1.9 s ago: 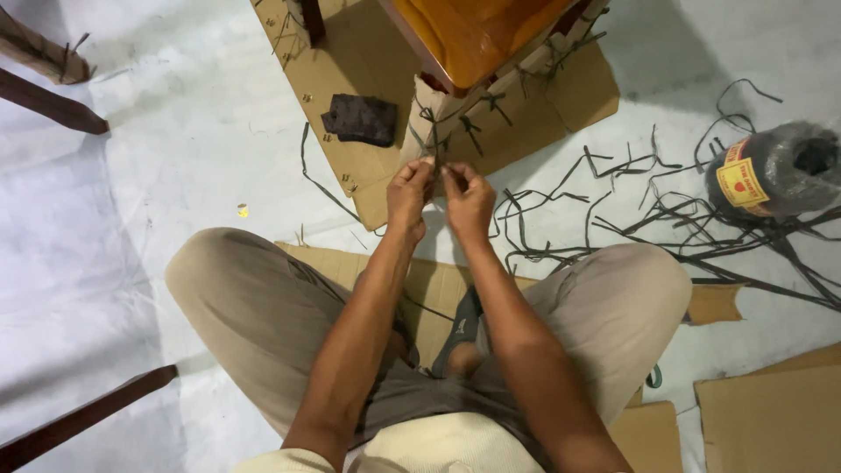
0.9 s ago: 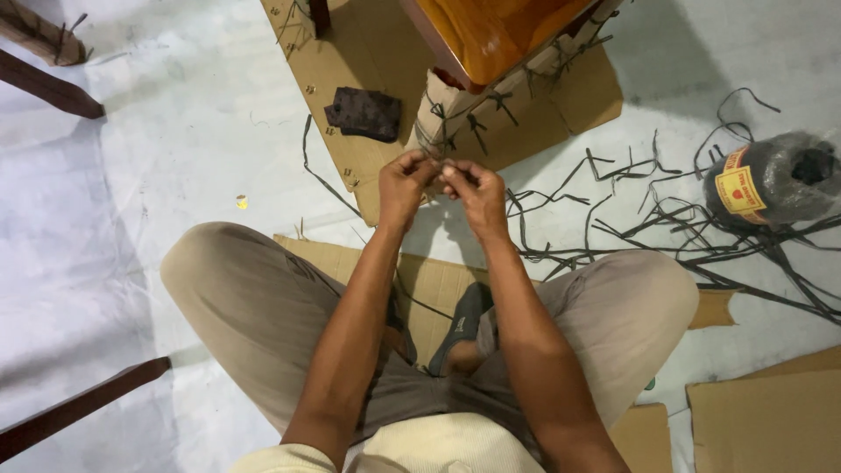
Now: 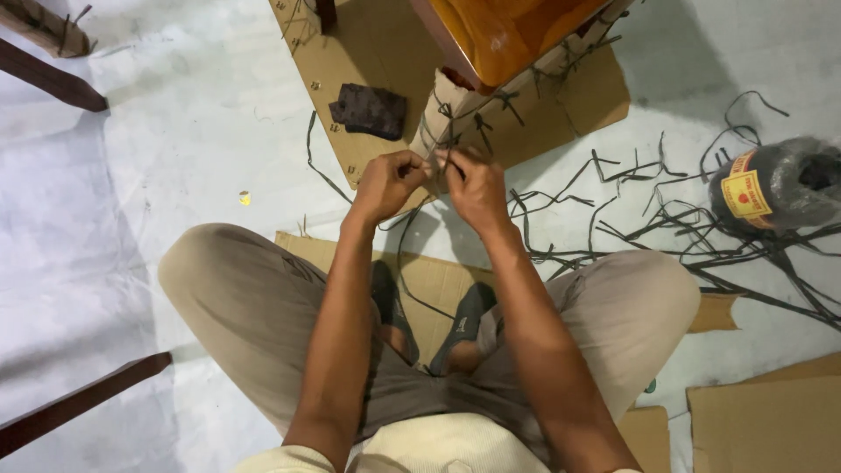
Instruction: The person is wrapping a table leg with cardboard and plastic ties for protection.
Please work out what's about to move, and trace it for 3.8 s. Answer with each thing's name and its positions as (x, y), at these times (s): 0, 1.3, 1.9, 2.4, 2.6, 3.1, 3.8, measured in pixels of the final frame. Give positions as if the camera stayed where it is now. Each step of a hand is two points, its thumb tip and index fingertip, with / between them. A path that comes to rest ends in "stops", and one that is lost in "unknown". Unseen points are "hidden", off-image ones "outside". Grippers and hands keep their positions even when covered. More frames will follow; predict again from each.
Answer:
short black plastic tie: (436, 156) (439, 151) (440, 143) (446, 138) (446, 140) (445, 153) (453, 150)
left hand: (427, 173)/(422, 171) (428, 159)/(432, 146) (424, 154)/(422, 145) (420, 147)/(417, 141) (431, 154)/(429, 153) (443, 159)/(444, 160) (440, 169)/(444, 160)
right hand: (450, 162)/(438, 151) (440, 151)/(444, 152) (454, 152)/(458, 145) (469, 142)/(478, 147) (468, 149)/(473, 149) (446, 174)/(440, 171) (457, 153)/(462, 151)

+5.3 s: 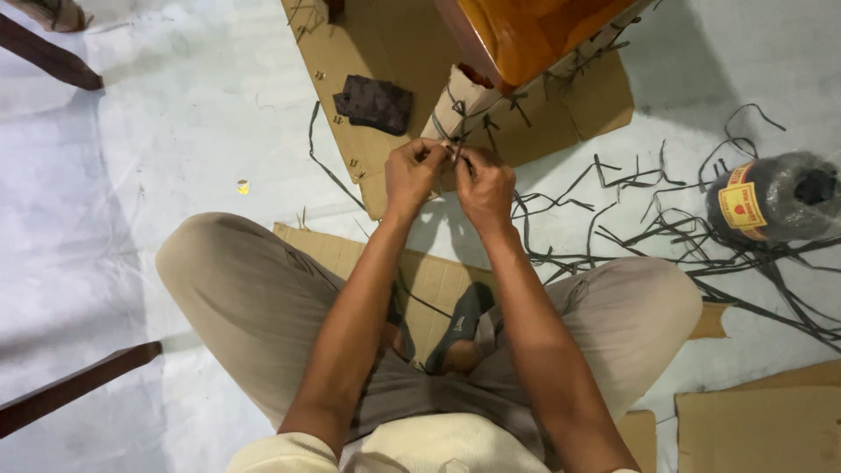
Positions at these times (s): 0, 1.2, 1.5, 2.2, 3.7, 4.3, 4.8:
left hand: (442, 145)/(445, 149) (441, 140)/(445, 147) (438, 138)/(445, 147) (441, 151)/(438, 142) (442, 153)/(450, 154) (448, 152)/(454, 153) (463, 192)/(462, 192)
right hand: (459, 158)/(457, 150) (455, 151)/(455, 143) (453, 160)/(447, 148) (451, 152)/(449, 147) (456, 170)/(465, 165) (456, 182)/(464, 174) (461, 216)/(464, 210)

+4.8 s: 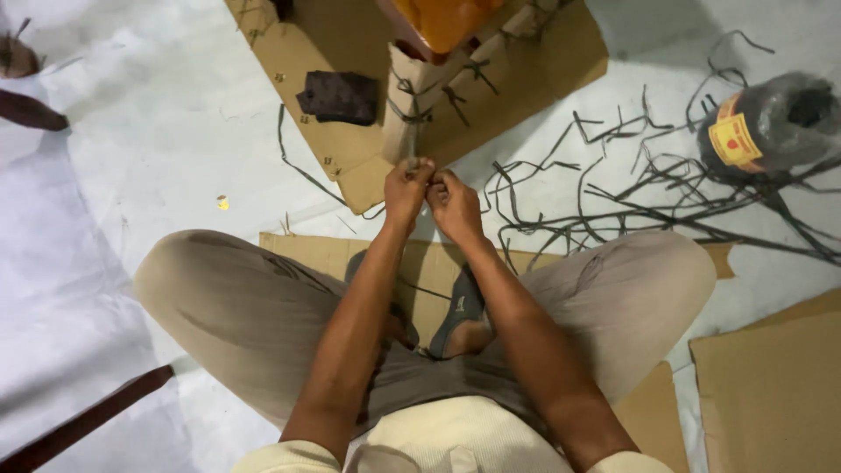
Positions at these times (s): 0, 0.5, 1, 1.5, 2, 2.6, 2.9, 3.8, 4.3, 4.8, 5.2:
curved black plastic tie: hidden (497, 190) (501, 192) (454, 203) (451, 224) (455, 210) stops
black plastic tie strip: hidden hidden hidden (510, 195) (510, 195) (505, 196) (464, 192) (457, 200) (476, 170) (456, 90) (389, 82)
left hand: (431, 164)/(431, 165) (446, 222)/(444, 221) (447, 230)/(446, 229) (447, 206)/(444, 208) (433, 198)/(432, 203) (439, 208)/(430, 201) (446, 209)/(443, 207) (443, 208)/(444, 204) (422, 190)/(422, 183) (381, 117)/(383, 104) (382, 99)/(384, 76)
right hand: (430, 188)/(433, 181) (492, 217)/(501, 211) (492, 217)/(495, 203) (454, 223)/(452, 214) (456, 236)/(458, 238) (476, 229)/(484, 212) (461, 219)/(456, 209) (451, 216)/(444, 219) (476, 173)/(471, 172) (459, 101)/(460, 88) (435, 104)/(426, 80)

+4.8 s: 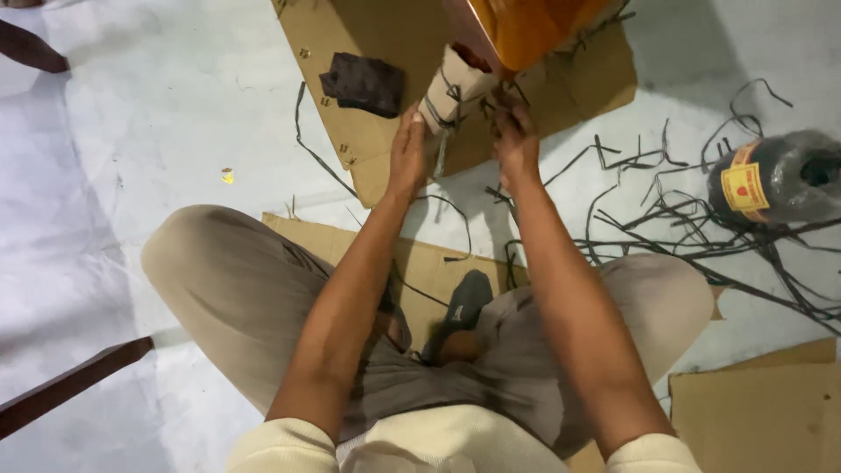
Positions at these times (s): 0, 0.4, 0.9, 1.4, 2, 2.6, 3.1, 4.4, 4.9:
black plastic tie strip: (499, 102) (434, 84) (427, 130) (433, 147) (442, 171) (449, 167) (449, 168) (439, 150) (441, 149)
left hand: (418, 117)/(420, 103) (424, 100)/(429, 77) (423, 129)/(417, 127) (426, 146)/(425, 142) (435, 156)/(436, 162) (443, 166)/(444, 165) (444, 178)/(446, 172) (408, 145)/(428, 145) (433, 152)/(438, 156)
right hand: (500, 114)/(502, 102) (472, 112)/(468, 87) (483, 126)/(484, 121) (474, 152)/(473, 156) (442, 174)/(449, 180) (462, 163)/(466, 158) (451, 157)/(459, 157) (445, 161)/(446, 160) (445, 156)/(450, 154)

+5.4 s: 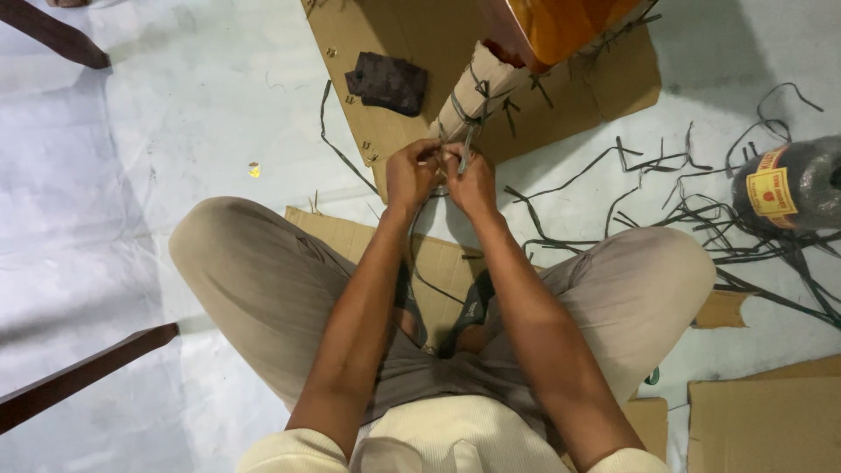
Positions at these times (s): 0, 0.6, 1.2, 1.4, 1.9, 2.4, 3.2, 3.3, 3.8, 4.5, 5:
left hand: (438, 155)/(436, 141) (427, 144)/(423, 142) (423, 129)/(415, 128) (424, 138)/(428, 130) (428, 151)/(436, 142) (421, 137)/(427, 129) (434, 145)/(431, 150) (426, 133)/(430, 142) (438, 141)/(434, 140) stops
right hand: (450, 154)/(446, 149) (459, 151)/(465, 149) (462, 157)/(465, 156) (463, 158)/(466, 157) (465, 161)/(462, 155) (460, 156)/(460, 155) (449, 153)/(448, 145) stops

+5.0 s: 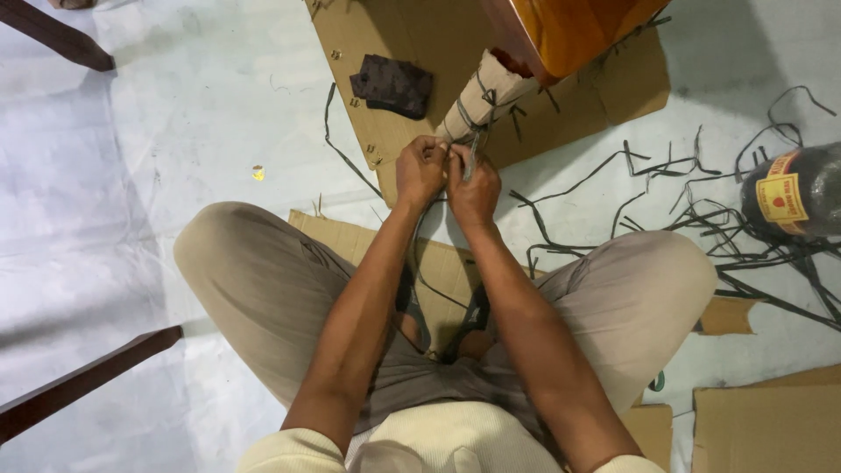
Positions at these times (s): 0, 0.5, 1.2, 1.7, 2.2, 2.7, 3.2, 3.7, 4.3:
left hand: (443, 143)/(442, 144) (445, 148)/(446, 144) (446, 147)/(444, 143) (446, 147)/(444, 143) (441, 133)/(438, 132) (439, 135)/(442, 135) (442, 141)/(445, 138) (461, 188)/(460, 188) (466, 219)/(466, 216)
right hand: (453, 153)/(455, 148) (453, 153)/(458, 148) (454, 154)/(451, 150) (457, 158)/(459, 153) (469, 173)/(469, 171) (449, 176)/(460, 183) (453, 185)/(458, 184) (491, 212)/(493, 206) (522, 223)/(529, 219)

